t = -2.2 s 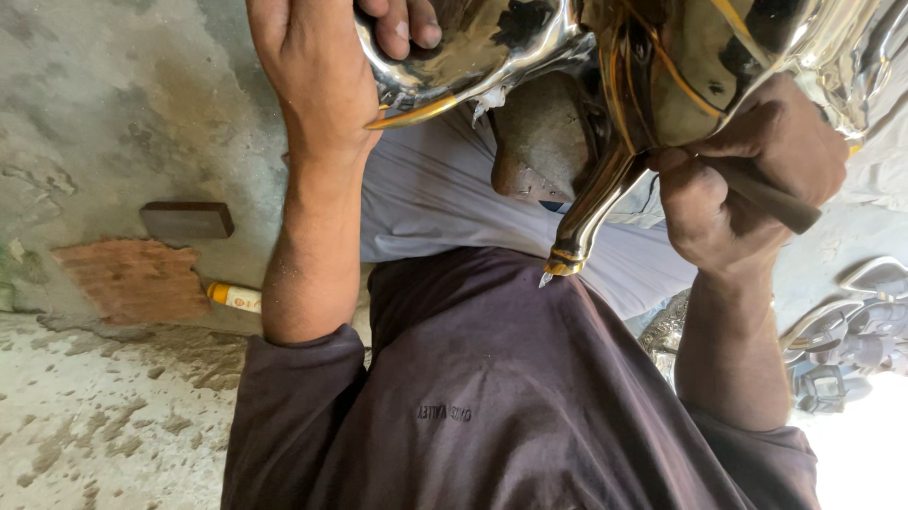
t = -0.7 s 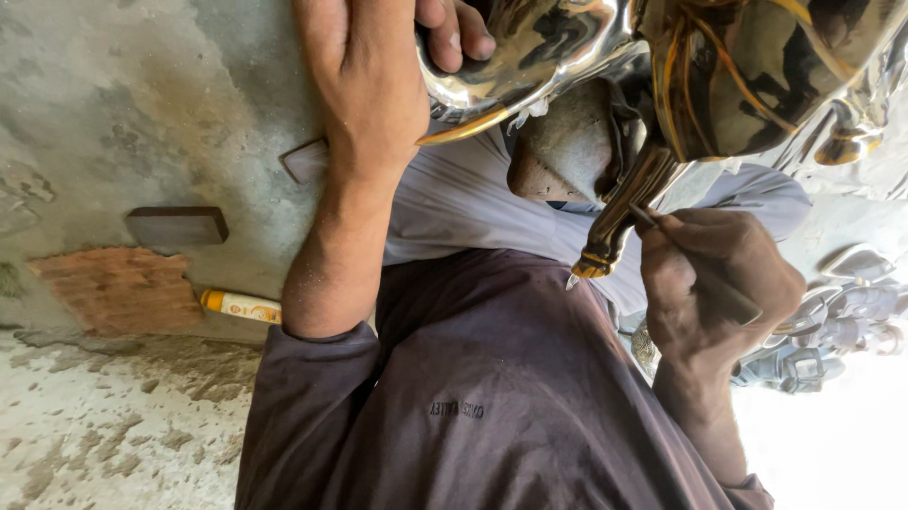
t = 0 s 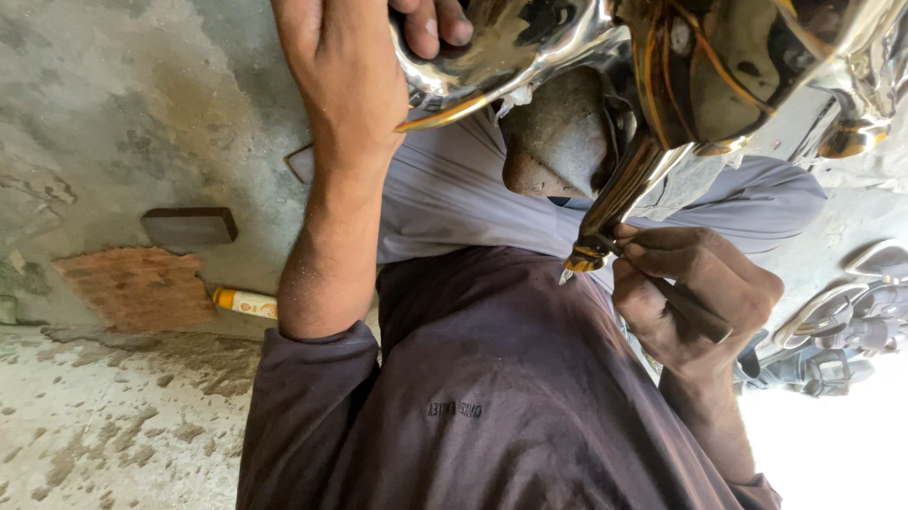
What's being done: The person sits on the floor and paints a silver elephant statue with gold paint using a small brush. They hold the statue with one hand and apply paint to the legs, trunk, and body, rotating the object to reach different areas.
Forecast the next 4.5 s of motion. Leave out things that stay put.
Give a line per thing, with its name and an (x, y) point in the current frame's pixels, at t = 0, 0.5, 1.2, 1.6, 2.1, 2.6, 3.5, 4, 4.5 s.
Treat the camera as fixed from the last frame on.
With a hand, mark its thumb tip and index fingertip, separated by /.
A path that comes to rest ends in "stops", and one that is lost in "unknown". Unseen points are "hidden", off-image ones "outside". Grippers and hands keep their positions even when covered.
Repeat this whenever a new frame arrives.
shiny silver elephant statue with gold accents: (695, 54) (671, 57) (665, 79) (659, 80) (660, 79) (681, 63) (722, 41) (724, 53) (725, 59)
thin brown-handled tool with metal tip: (670, 292) (717, 296) (704, 330) (674, 330) (680, 322) (794, 260) (817, 149) (801, 174) (764, 215)
left hand: outside/(401, 2) (358, 15)/outside (361, 39)/outside (364, 36)/outside (362, 36)/outside (356, 34)/outside outside/(393, 16) (363, 4)/(395, 19) outside/(393, 37)
right hand: (621, 256)/(637, 257) (699, 280)/(694, 269) (682, 287)/(691, 290) (655, 292)/(667, 289) (664, 289)/(675, 281) (771, 231)/(764, 223) (772, 125)/(770, 122) (756, 155)/(761, 150) (737, 187)/(738, 191)

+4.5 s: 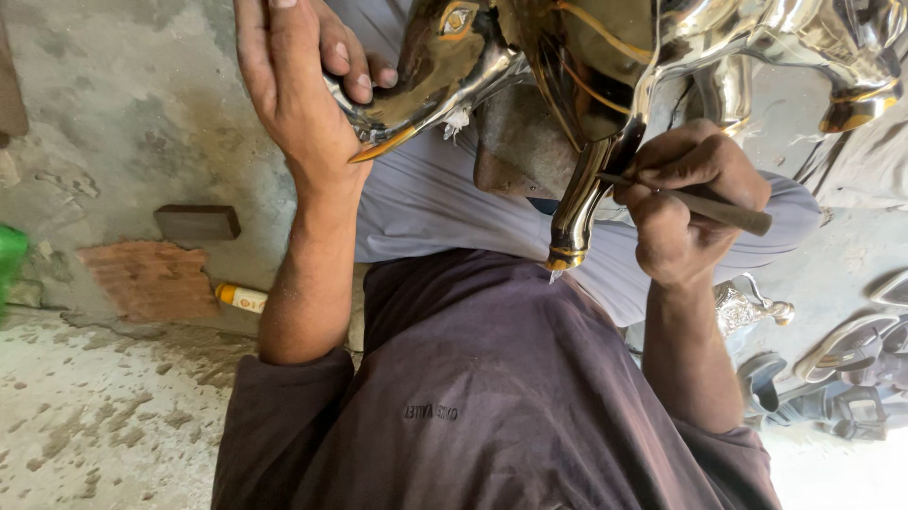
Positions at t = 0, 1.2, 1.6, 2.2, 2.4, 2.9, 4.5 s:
shiny silver elephant statue with gold accents: (631, 42) (647, 55) (715, 119) (894, 286) (907, 285) (891, 253) (811, 207)
thin brown-handled tool with metal tip: (688, 200) (678, 248) (905, 347) outside outside outside outside
left hand: outside/(319, 21) outside unknown
right hand: (661, 172)/(664, 176) (648, 230)/(648, 222) (896, 313)/(879, 314) outside outside outside (901, 291)/outside

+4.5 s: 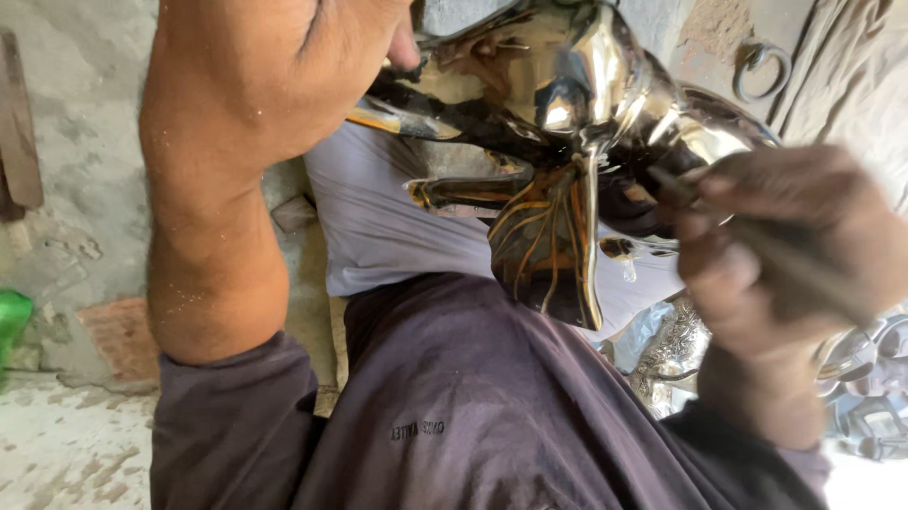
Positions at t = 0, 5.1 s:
shiny silver elephant statue with gold accents: (617, 135) (552, 196)
thin brown-handled tool with metal tip: (773, 252) (748, 268)
left hand: (360, 5)/(368, 64) (237, 55)/(249, 58)
right hand: (716, 198)/(725, 181) (742, 242)/(725, 209)

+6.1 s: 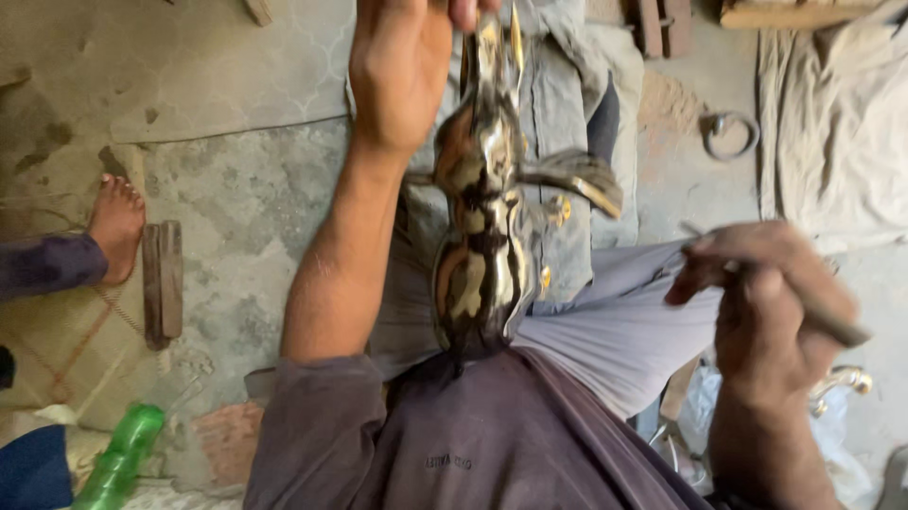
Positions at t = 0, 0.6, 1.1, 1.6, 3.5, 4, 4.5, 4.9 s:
shiny silver elephant statue with gold accents: hidden (442, 159) (457, 134) (466, 135) hidden (490, 188) (491, 152) (493, 141)
thin brown-handled tool with metal tip: (787, 290) (626, 26) (641, 28) (661, 109) (654, 223) (657, 12) outside (680, 31)
right hand: (751, 274)/(694, 246) (576, 38)/(567, 40) (595, 30)/(584, 60) (628, 124)/(620, 126) (624, 194)/(631, 194) (617, 36)/(605, 43) (615, 51)/(609, 40) (635, 58)/(609, 63)

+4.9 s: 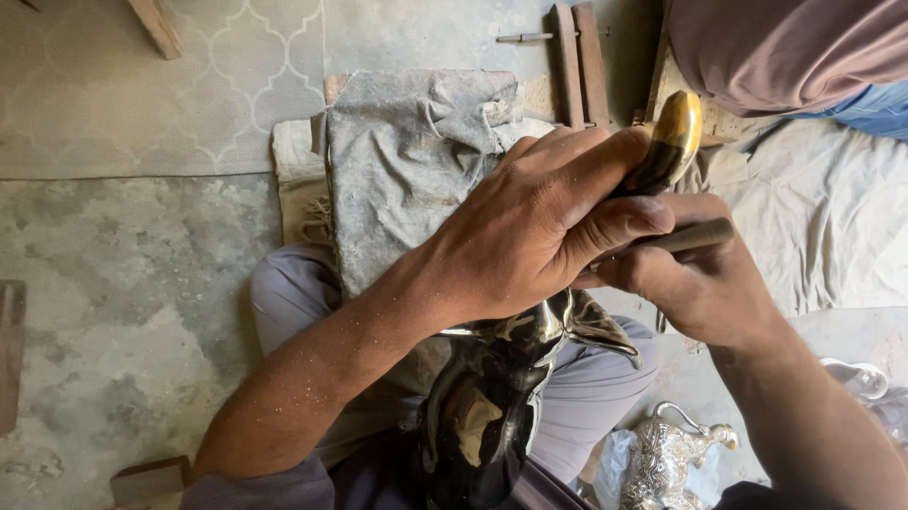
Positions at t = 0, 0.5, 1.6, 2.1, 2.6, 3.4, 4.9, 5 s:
shiny silver elephant statue with gold accents: (504, 366) (506, 360) (514, 368) (455, 294) (469, 351) (499, 352) (536, 386) (534, 389)
thin brown-handled tool with metal tip: (664, 245) (665, 313) (652, 400) (623, 439) (659, 360) (594, 275) (550, 292) (554, 297)
left hand: (639, 231)/(647, 181) (643, 230)/(645, 181) (633, 235)/(640, 193) (366, 126)/(376, 163) (230, 395)/(255, 378) outside outside outside
right hand: (622, 257)/(594, 250) (634, 313)/(620, 309) (614, 350)/(612, 366) (615, 406)/(604, 376) (662, 346)/(632, 325) (585, 272)/(574, 250) (528, 291)/(528, 294) (531, 292)/(531, 294)

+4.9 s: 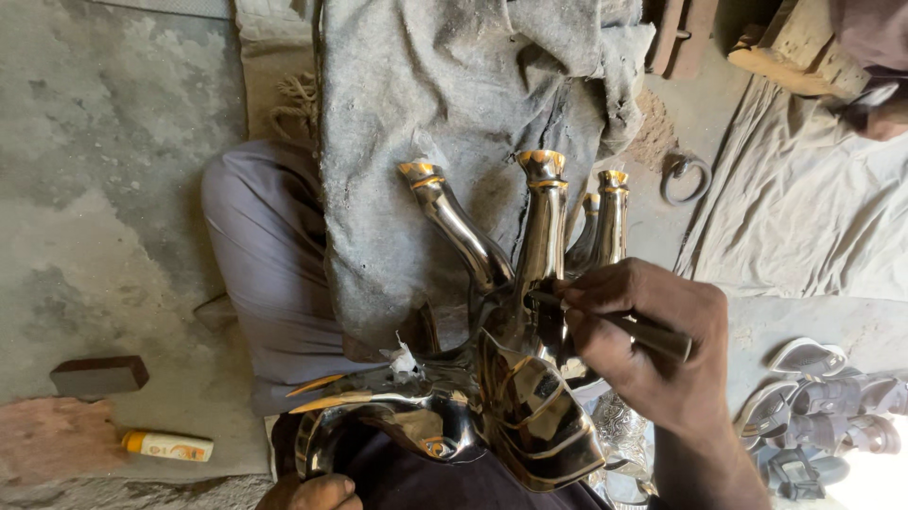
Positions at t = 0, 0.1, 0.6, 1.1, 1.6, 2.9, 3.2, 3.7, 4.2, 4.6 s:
shiny silver elephant statue with gold accents: (532, 354) (529, 357) (492, 350) (490, 349) (519, 353) (525, 382) (524, 374) (527, 375) (525, 381) (520, 381)
thin brown-handled tool with metal tip: (617, 324) (619, 330) (604, 325) (602, 354) (601, 420) (618, 417) (582, 454) (573, 461) (559, 494) (528, 493)
left hand: (337, 477)/(337, 484) (334, 476)/(335, 485) (306, 477)/(309, 500) (340, 495)/outside outside outside outside outside outside outside
right hand: (588, 323)/(579, 311) (590, 320)/(583, 311) (570, 318)/(571, 315) (579, 350)/(573, 349) (570, 406)/(565, 381) (585, 396)/(582, 386) (556, 423)/(564, 412) (554, 427)/(557, 422) (544, 469)/(544, 456) (517, 478)/(521, 462)

